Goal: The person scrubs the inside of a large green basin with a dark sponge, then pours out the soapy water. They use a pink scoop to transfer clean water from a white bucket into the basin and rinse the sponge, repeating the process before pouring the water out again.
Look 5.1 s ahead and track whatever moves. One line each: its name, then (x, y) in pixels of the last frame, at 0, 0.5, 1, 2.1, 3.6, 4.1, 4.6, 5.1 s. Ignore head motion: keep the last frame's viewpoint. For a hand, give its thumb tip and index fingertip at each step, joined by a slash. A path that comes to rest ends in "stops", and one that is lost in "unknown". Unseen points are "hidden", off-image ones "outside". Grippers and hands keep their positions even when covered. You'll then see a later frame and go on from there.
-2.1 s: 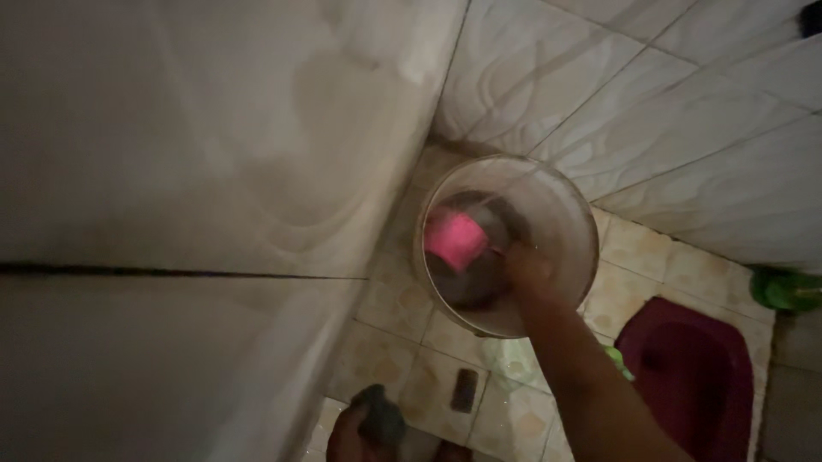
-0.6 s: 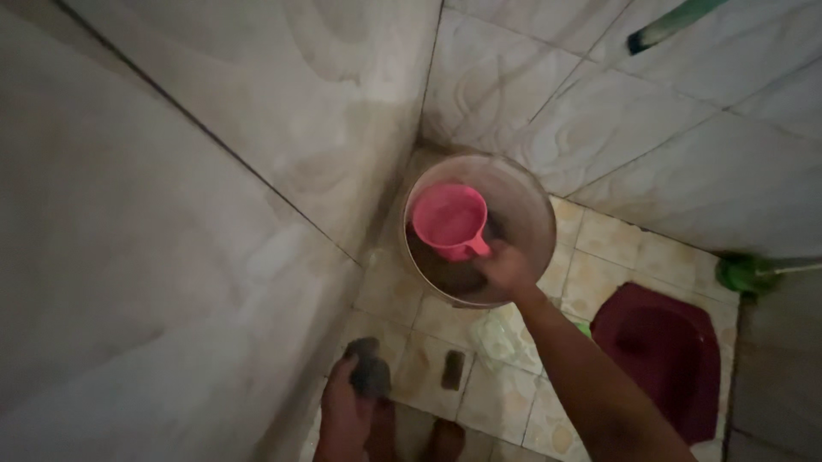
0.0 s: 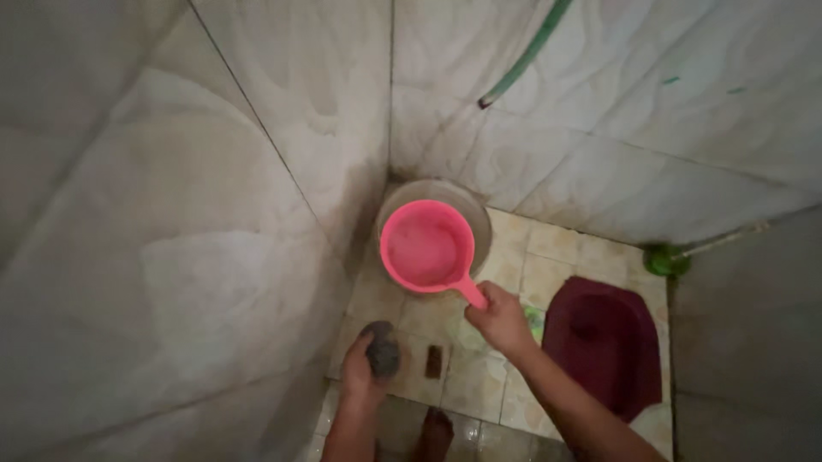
pink plastic scoop: (428, 246) (478, 315) (662, 415) outside outside outside outside outside
dark scrubbing sponge: (381, 350) (466, 399) outside outside outside outside outside outside
left hand: (369, 334)/(381, 327) (456, 371)/(471, 372) (571, 453)/(585, 461) outside outside outside outside outside
right hand: (470, 309)/(473, 296) (504, 423)/(507, 410) outside outside outside outside outside outside

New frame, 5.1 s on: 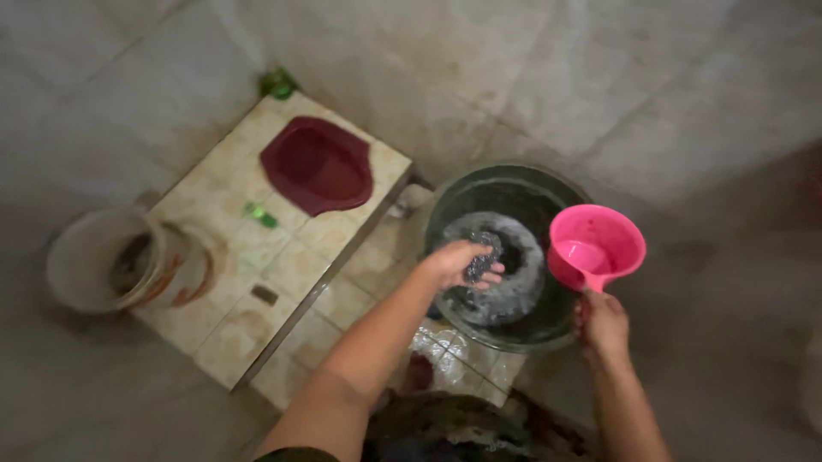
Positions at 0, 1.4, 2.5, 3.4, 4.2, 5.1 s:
pink plastic scoop: (596, 246) (105, 271) (99, 245) (21, 269) outside (174, 239)
dark scrubbing sponge: (480, 257) (185, 378) (159, 367) (140, 342) (130, 352) (272, 284)
left hand: (487, 249)/(494, 254) (174, 377)/(189, 370) (144, 374)/(144, 362) (118, 354)/(132, 338) (100, 345)/(107, 337) (251, 261)/(258, 260)
right hand: (587, 290)/(584, 299) (149, 277)/(158, 282) (120, 247)/(127, 242) (88, 260)/(97, 259) (26, 353)/(33, 347) (254, 273)/(256, 268)

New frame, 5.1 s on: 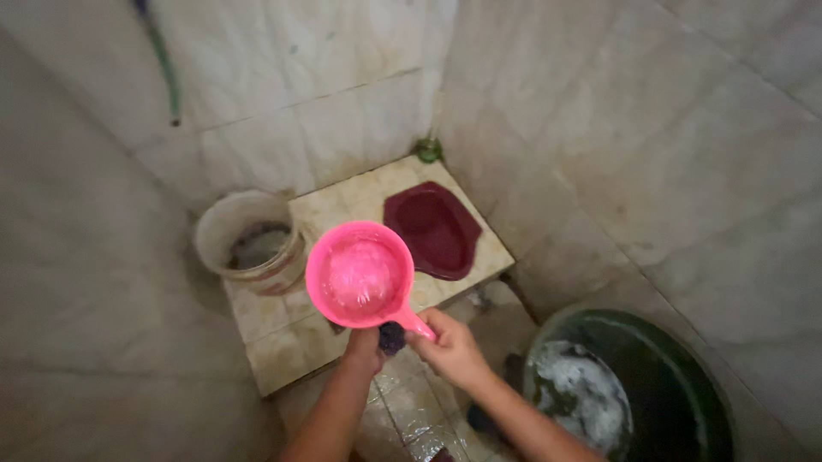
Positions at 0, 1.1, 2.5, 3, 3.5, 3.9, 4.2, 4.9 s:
pink plastic scoop: (360, 275) (704, 383) outside (757, 441) (700, 392) (597, 322) (499, 282) (363, 227)
dark scrubbing sponge: (390, 338) (560, 347) (610, 340) (568, 347) (496, 337) (417, 341) (377, 344) (355, 325)
left hand: (383, 308)/(388, 309) (586, 349)/(579, 343) (639, 330)/(637, 336) (588, 344)/(591, 340) (507, 323)/(511, 326) (421, 331)/(418, 333) (378, 331)/(377, 329) (351, 317)/(337, 315)
right hand: (410, 337)/(412, 331) (711, 457)/(726, 458) outside outside outside (626, 389)/(623, 408) (522, 333)/(521, 347) (381, 259)/(379, 266)

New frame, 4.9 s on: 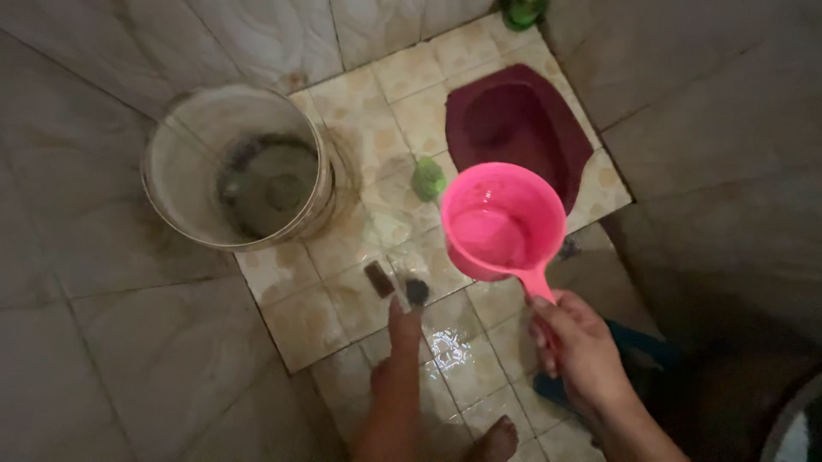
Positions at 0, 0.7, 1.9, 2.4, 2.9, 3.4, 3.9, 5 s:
pink plastic scoop: (502, 223) (257, 141) (221, 173) (208, 141) (395, 236) (734, 453) outside outside
large green basin: (796, 430) (796, 430) (796, 430) (796, 430) (796, 430) (796, 430) (796, 430) outside
left hand: (419, 300)/(397, 291) (288, 241)/(220, 225) (293, 223)/(229, 228) (289, 222)/(246, 210) (295, 252)/(329, 228) (592, 335)/(602, 324) (707, 429)/(704, 422) outside/(711, 456)
right hand: (543, 300)/(533, 308) (302, 200)/(305, 188) (282, 184)/(288, 192) (296, 172)/(296, 185) (498, 314)/(491, 324) outside outside outside

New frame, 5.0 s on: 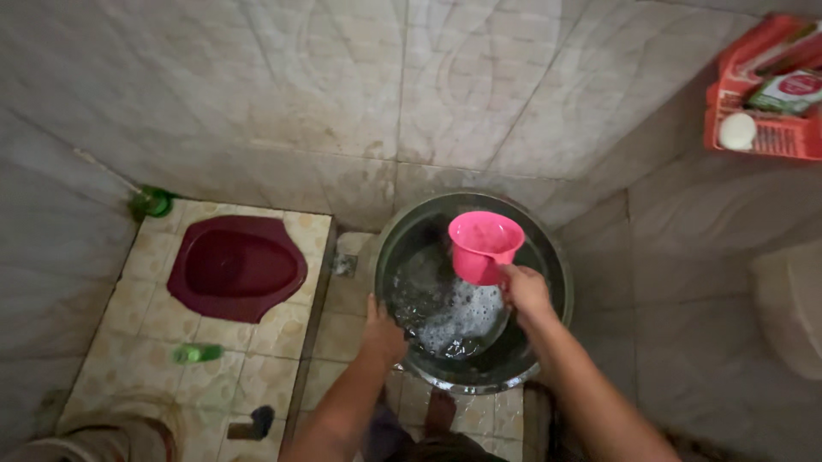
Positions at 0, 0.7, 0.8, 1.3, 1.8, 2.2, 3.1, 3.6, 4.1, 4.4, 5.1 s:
pink plastic scoop: (484, 246) (476, 301) (459, 292) (483, 231) (541, 299) (499, 302) (585, 308) (616, 300) (575, 347) (611, 309) (481, 321)
large green basin: (473, 291) (482, 292) (475, 290) (475, 295) (470, 291) (471, 285) (476, 279) (476, 282) (478, 284) (477, 285) (479, 273)
left hand: (409, 338)/(399, 320) (400, 318)/(394, 300) (402, 319)/(393, 301) (411, 313)/(397, 290) (411, 308)/(394, 283) (408, 301)/(395, 288) (422, 328)/(401, 310) (430, 343)/(393, 310) (420, 337)/(381, 327) (417, 335)/(395, 332) (361, 369)/(366, 365)
right hand: (502, 266)/(503, 280) (507, 321)/(506, 341) (492, 306)/(490, 329) (507, 254)/(500, 255) (570, 333)/(554, 336) (535, 329)/(518, 334) (620, 342)/(604, 354) (640, 342)/(644, 345) (621, 420)/(609, 404) (629, 392)/(627, 377) (508, 368)/(509, 373)

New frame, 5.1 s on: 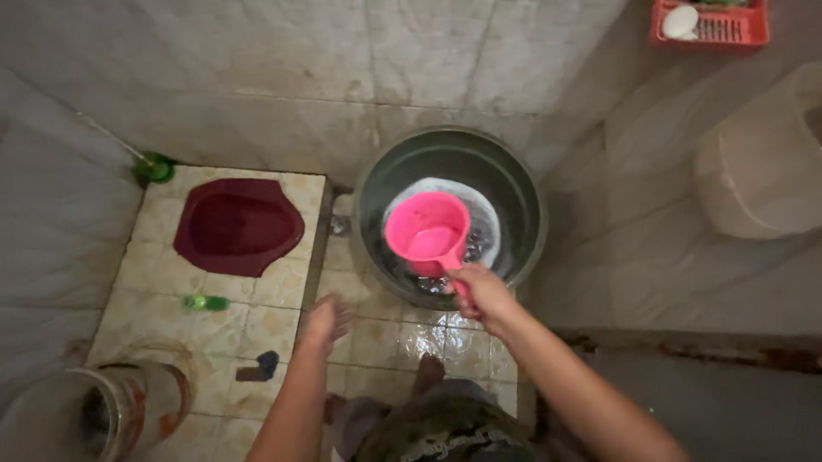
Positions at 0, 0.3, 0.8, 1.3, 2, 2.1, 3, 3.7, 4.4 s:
pink plastic scoop: (428, 232) (320, 248) (157, 298) (17, 394) outside (3, 416) outside outside outside
left hand: (332, 297)/(338, 296) (261, 322)/(269, 325) (111, 389)/(123, 380) outside/(59, 453) outside outside outside outside (113, 357)/(122, 343)
right hand: (454, 273)/(456, 278) (353, 279)/(358, 282) (199, 314)/(206, 319) (65, 380)/(83, 385) (16, 428)/(25, 420) (29, 418)/(37, 410) (3, 425)/(20, 423) outside (22, 427)/(13, 424)

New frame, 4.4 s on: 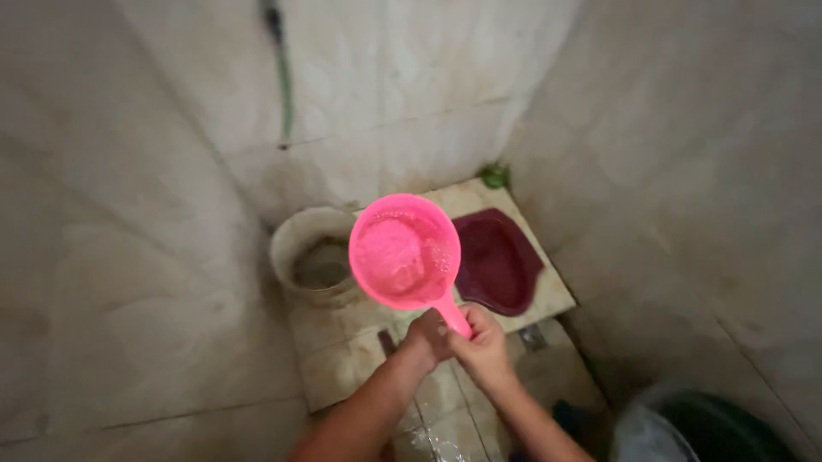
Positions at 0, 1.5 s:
pink plastic scoop: (405, 253) outside
large green basin: (706, 430) outside
left hand: (458, 318)/(465, 315) (613, 453)/(588, 416)
right hand: (448, 331)/(446, 324) outside

